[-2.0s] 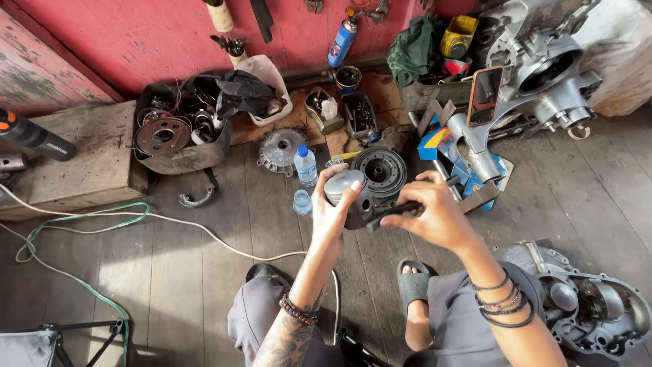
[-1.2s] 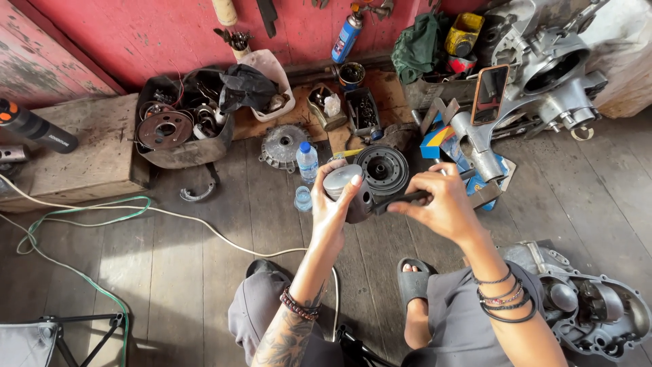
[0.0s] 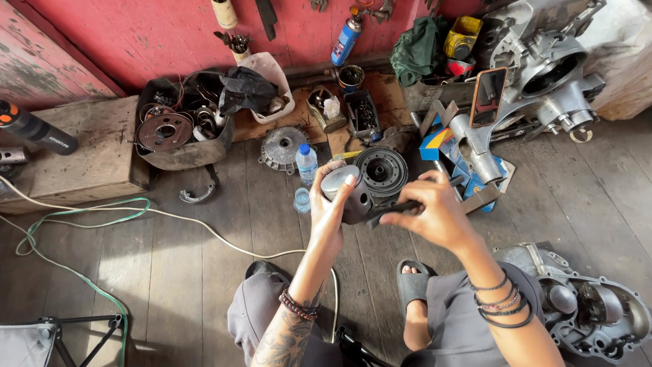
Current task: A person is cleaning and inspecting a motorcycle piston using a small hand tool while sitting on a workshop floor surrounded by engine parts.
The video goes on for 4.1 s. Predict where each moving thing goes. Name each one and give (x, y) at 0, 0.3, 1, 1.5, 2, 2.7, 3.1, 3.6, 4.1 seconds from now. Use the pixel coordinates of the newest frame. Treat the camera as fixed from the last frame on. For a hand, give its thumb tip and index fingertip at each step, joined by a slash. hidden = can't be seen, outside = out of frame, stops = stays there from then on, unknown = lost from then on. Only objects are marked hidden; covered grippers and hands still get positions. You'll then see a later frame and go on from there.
silver metal piston: (346, 194) (347, 195) (351, 196) (355, 199) (353, 198) (354, 199) (358, 204) stops
black-handled wire brush: (411, 205) (410, 208) (423, 197) (416, 203) (419, 196) (411, 200) (413, 204) (418, 205) (423, 200)
left hand: (356, 177)/(341, 164) (353, 180)/(339, 163) (353, 184)/(347, 164) (358, 186)/(353, 167) (364, 186)/(353, 170) (368, 189)/(356, 171) (368, 189)/(361, 171) stops
right hand: (380, 223)/(403, 211) (378, 226)/(401, 215) (391, 211)/(412, 205) (383, 222)/(404, 212) (386, 210)/(408, 203) (378, 214)/(402, 208) (379, 220)/(402, 212) (383, 220)/(405, 211) (389, 213)/(410, 205)

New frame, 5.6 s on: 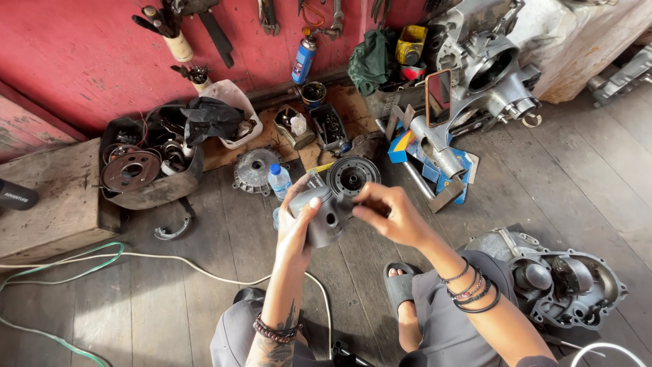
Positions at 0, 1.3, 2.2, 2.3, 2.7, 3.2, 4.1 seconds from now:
black-handled wire brush: (379, 205) (379, 205) (372, 226) (377, 216) (378, 209) (373, 219) (376, 219)
left hand: (318, 198)/(308, 174) (304, 182)/(323, 178) (301, 184)/(316, 179) (303, 183)/(318, 179) (311, 187)/(321, 180) (306, 187)/(319, 184) (311, 189)/(331, 186)
right hand: (355, 209)/(354, 205) (357, 207)/(359, 204) (345, 232)/(349, 229) (350, 219)/(353, 217) (353, 214)/(355, 210) (344, 229)/(349, 224) (350, 229)/(355, 226)

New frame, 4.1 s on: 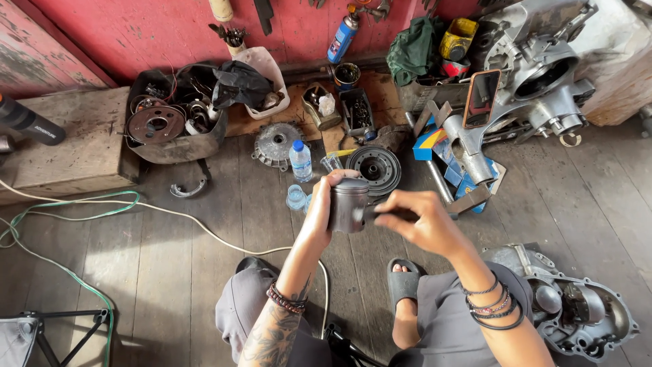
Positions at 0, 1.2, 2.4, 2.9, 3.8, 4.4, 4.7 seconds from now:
black-handled wire brush: (404, 214) (405, 211) (399, 227) (402, 222) (408, 212) (406, 213) (404, 217)
right hand: (376, 220)/(380, 217) (376, 220)/(381, 213) (371, 236)/(377, 231) (373, 232)/(379, 227) (375, 219)/(382, 217) (375, 219)/(381, 214) (371, 227)/(377, 223)

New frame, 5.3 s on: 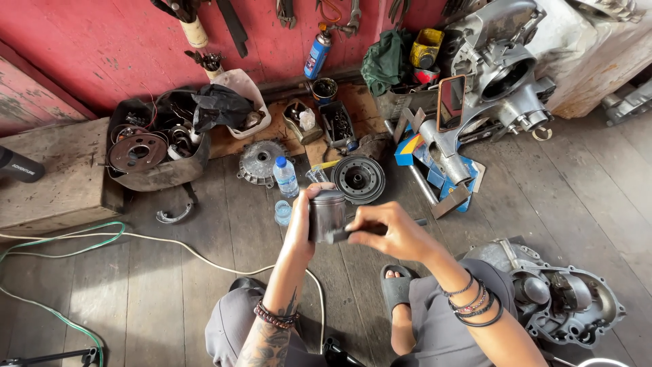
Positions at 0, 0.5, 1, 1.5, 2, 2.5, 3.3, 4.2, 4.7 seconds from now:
black-handled wire brush: (377, 228) (386, 214) (377, 233) (380, 224) (383, 216) (375, 231) (383, 212) (376, 227) (384, 211)
right hand: (348, 237)/(354, 234) (356, 220)/(361, 217) (348, 245)/(355, 241) (349, 231)/(355, 228) (353, 222)/(358, 219) (346, 241)/(352, 238) (355, 217)/(359, 215) (348, 240)/(354, 234) (357, 219)/(360, 211)

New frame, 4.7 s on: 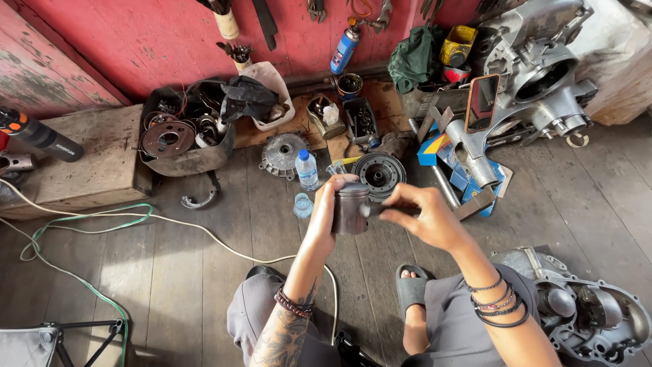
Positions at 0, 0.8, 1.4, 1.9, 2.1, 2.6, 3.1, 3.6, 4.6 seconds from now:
silver metal piston: (350, 209) (354, 211) (356, 211) (356, 204) (358, 202) (358, 202) (352, 193) stops
black-handled wire brush: (410, 210) (420, 194) (422, 199) hidden hidden hidden hidden (420, 175) (422, 173)
left hand: (342, 178)/(357, 177) (349, 183)/(366, 179) (349, 185)/(366, 180) (348, 174)/(369, 169) (350, 172)/(371, 168) (350, 171)/(372, 167) (334, 166)/(357, 160) (322, 168)/(343, 169) (322, 170)/(349, 163)
right hand: (381, 216)/(385, 208) (393, 208)/(398, 196) (389, 209)/(396, 197) (461, 237)/(473, 260) (442, 245)/(455, 260) (436, 245)/(442, 246) (446, 306)/(446, 287) (429, 166)/(431, 156) (406, 173)/(407, 169)

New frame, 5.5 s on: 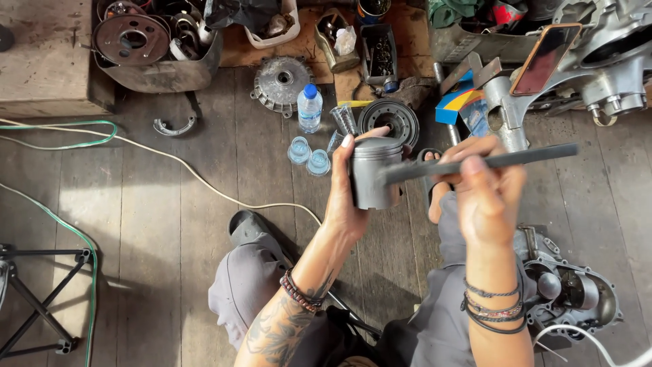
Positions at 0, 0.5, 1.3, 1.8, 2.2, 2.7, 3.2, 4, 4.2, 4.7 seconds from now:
black-handled wire brush: (481, 163) (465, 170) (472, 169) (470, 172) (457, 189) (472, 185) (502, 178) (478, 191) (491, 184) (484, 185)
left hand: (346, 137)/(384, 125) (343, 135)/(382, 128) (348, 138)/(388, 133) (347, 142)/(387, 133) (334, 147)/(379, 129) (337, 145)/(380, 126) (358, 148)/(380, 122) (359, 156)/(387, 134) (360, 154)/(388, 134) (353, 154)/(387, 135)
right hand: (474, 156)/(457, 160) (454, 166)/(447, 171) (461, 161)/(451, 166) (460, 168)/(450, 174) (446, 185)/(439, 192) (453, 190)/(451, 189) (483, 182)/(483, 182) (457, 192)/(451, 196) (466, 183)/(461, 190) (461, 185)/(453, 192)

